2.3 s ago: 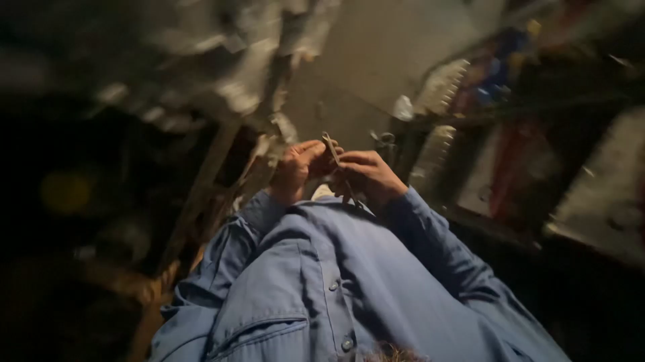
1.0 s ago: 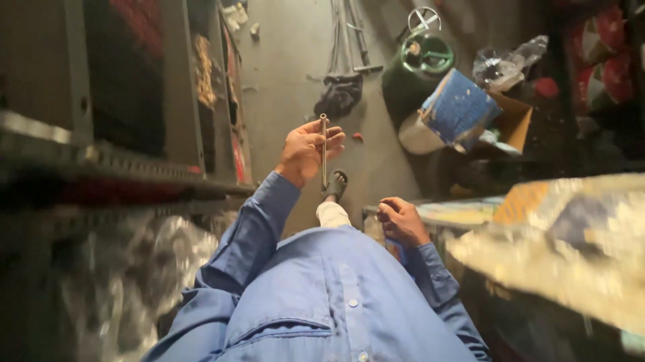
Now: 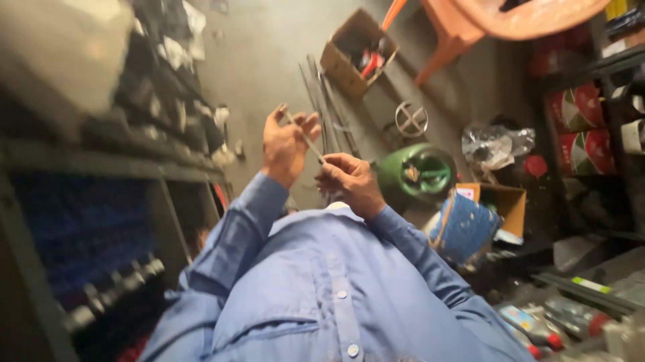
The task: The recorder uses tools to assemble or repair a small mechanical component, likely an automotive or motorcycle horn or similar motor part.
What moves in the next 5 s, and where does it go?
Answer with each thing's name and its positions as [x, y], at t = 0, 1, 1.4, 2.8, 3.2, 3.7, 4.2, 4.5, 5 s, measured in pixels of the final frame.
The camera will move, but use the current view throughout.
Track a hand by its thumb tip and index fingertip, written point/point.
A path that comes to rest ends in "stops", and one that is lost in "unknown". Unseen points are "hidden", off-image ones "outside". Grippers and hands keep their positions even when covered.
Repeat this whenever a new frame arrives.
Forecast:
silver ring spanner: [308, 142] outside outside outside outside outside outside outside outside
left hand: [302, 130]/[286, 104] outside outside outside outside outside outside outside outside
right hand: [331, 166]/[324, 161] outside outside outside outside outside outside outside outside

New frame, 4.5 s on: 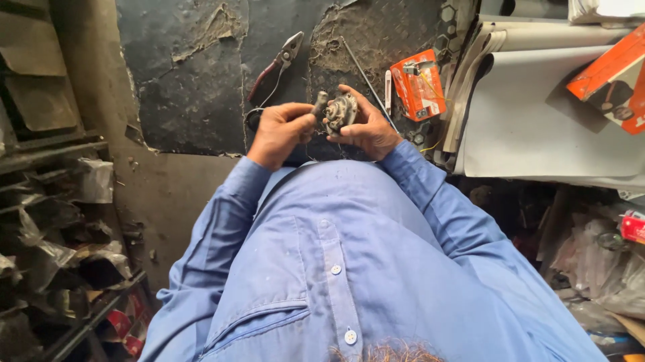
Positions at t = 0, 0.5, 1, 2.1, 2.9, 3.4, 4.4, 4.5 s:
silver ring spanner: [319, 108] [298, 98] [302, 92] [311, 77] [312, 87] [312, 88] [343, 107] [331, 95]
round metal horn: [341, 114] [342, 123] [341, 123] [339, 125] [330, 136] [334, 135] [331, 141] [331, 140]
left hand: [312, 117]/[319, 111] [282, 82]/[281, 74] [295, 94]/[286, 72] [318, 74]/[310, 60] [312, 76]/[303, 70] [314, 77]/[305, 71] [338, 116]/[347, 117] [337, 115]/[344, 117]
right hand: [346, 133]/[341, 88] [356, 141]/[334, 95] [353, 142]/[332, 96] [353, 143]/[330, 95] [349, 148]/[318, 123] [348, 126]/[328, 119] [341, 117]/[346, 136] [345, 118]/[352, 133]

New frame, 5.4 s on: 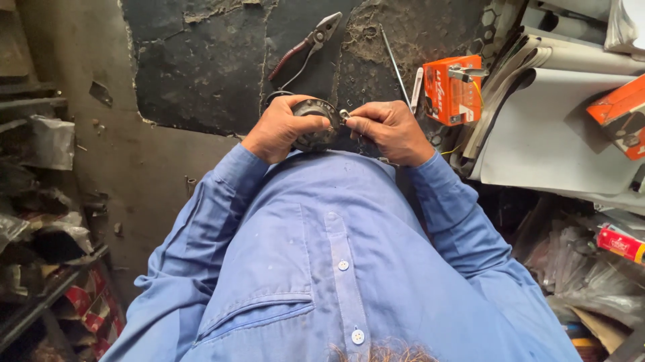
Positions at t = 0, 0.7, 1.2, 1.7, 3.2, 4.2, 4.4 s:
silver ring spanner: [346, 117] [317, 129] [347, 123] [335, 119] [321, 91] [335, 151] [342, 145]
round metal horn: [314, 124] [291, 120] [283, 110] [273, 94] [266, 84] [255, 121] [255, 113]
left hand: [324, 123]/[328, 110] [296, 139]/[303, 124] [291, 119]/[301, 107] [281, 88]/[290, 84] [278, 85]/[289, 81] [268, 128]/[269, 116] [274, 124]/[268, 113]
right hand: [350, 122]/[345, 124] [317, 130]/[323, 130] [346, 104]/[351, 92] [338, 134]/[344, 134] [325, 90]/[347, 93] [414, 144]/[428, 140] [413, 151]/[429, 141]

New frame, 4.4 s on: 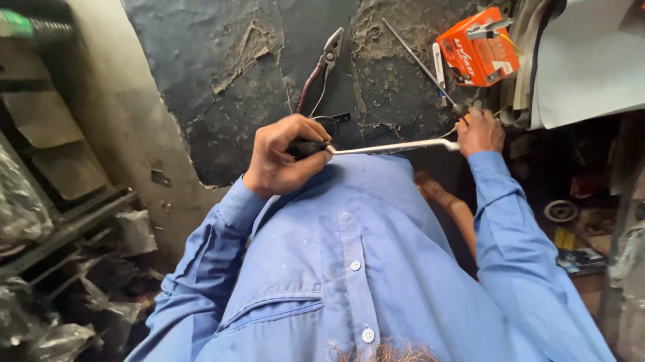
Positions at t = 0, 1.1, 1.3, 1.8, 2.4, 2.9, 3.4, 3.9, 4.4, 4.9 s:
silver ring spanner: [393, 147] [409, 78] [416, 75] [427, 71] [420, 46] [289, 46] [306, 8] [323, 12] [335, 3] [338, 0]
round metal horn: [306, 148] [387, 176] [394, 171] [394, 151] [383, 131] [326, 115] [313, 91] [320, 95] [324, 90] [323, 84]
long orange-handled screwdriver: [435, 82] [411, 59] [422, 57] [440, 44] [425, 16] [450, 40] [492, 121] [491, 128] [482, 125] [495, 114]
left hand: [326, 151]/[317, 144] [381, 155]/[396, 134] [393, 148]/[401, 133] [412, 155]/[400, 127] [393, 127]/[392, 114] [314, 102]/[317, 94] [329, 83]/[319, 78] [336, 89]/[326, 83] [337, 83]/[328, 77] [337, 77]/[328, 71]
right hand: [455, 125]/[469, 110] [409, 130]/[391, 115] [414, 124]/[404, 117] [415, 109]/[409, 106] [408, 84]/[405, 83] [502, 107]/[496, 62] [550, 160]/[535, 117] [552, 164]/[532, 127] [538, 154]/[512, 133] [538, 144]/[537, 106]

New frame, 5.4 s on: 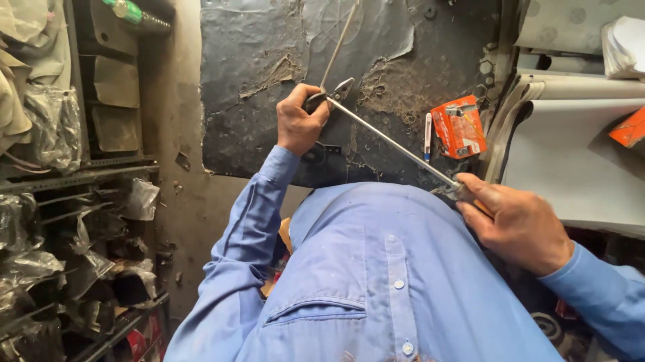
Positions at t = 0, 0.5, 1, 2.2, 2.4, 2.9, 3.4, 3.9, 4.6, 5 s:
silver ring spanner: [340, 42] [344, 50] [348, 52] [348, 59] [347, 60] [325, 38] outside outside [314, 5] [308, 34]
round metal horn: [314, 102] [318, 105] [321, 104] [325, 111] [320, 112] [287, 99] [268, 70] [255, 58] [273, 71] [266, 79]
long orange-handled screwdriver: [419, 162] [418, 167] [421, 163] [419, 161] [419, 176] [385, 184] [365, 170] [353, 170] [368, 164] [402, 165]
left hand: [328, 100]/[321, 94] [329, 103]/[323, 96] [332, 106]/[327, 100] [335, 116]/[329, 106] [327, 115]/[322, 105] [299, 99]/[291, 85] [282, 74]/[274, 58] [268, 60]/[259, 41] [287, 71]/[282, 57] [280, 78]/[269, 62]
right hand: [462, 211]/[461, 179] [459, 209]/[452, 180] [449, 206]/[447, 173] [461, 206]/[463, 175] [471, 199]/[456, 197] [414, 233]/[415, 218] [385, 240]/[397, 213] [385, 237]/[402, 204] [381, 228]/[395, 204] [407, 210]/[423, 205]

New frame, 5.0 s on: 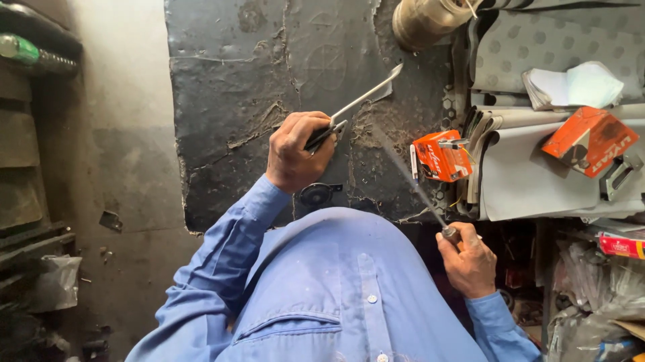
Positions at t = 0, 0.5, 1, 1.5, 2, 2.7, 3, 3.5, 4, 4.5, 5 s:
silver ring spanner: [365, 96] [395, 154] [403, 172] [422, 164] [407, 154] [409, 152] [410, 157] [422, 159] [390, 136] [387, 167] [359, 173]
round metal horn: [319, 138] [358, 189] [343, 175] [341, 178] [334, 183] [335, 179] [341, 181] [339, 183] [311, 179] [324, 186] [330, 190]
long orange-handled screwdriver: [423, 196] [428, 119] [454, 130] [463, 117] [445, 107] [432, 109] [442, 110] [402, 121] [363, 110] [345, 118] [345, 118]
left hand: [331, 135]/[325, 122] [362, 190]/[367, 183] [354, 189]/[356, 182] [356, 181]/[342, 156] [348, 186]/[332, 155] [349, 182]/[351, 167] [350, 187]/[356, 174] [352, 189]/[348, 159] [320, 177]/[310, 148] [332, 181]/[334, 158] [337, 188]/[341, 160]
right hand: [439, 235]/[451, 229] [401, 145]/[383, 144] [408, 164]/[403, 172] [408, 163]/[408, 167] [406, 149]/[408, 145] [409, 149]/[413, 135] [413, 152]/[418, 137] [404, 173]/[411, 155] [376, 156]/[384, 146] [390, 170]/[386, 165] [375, 180]/[356, 166]

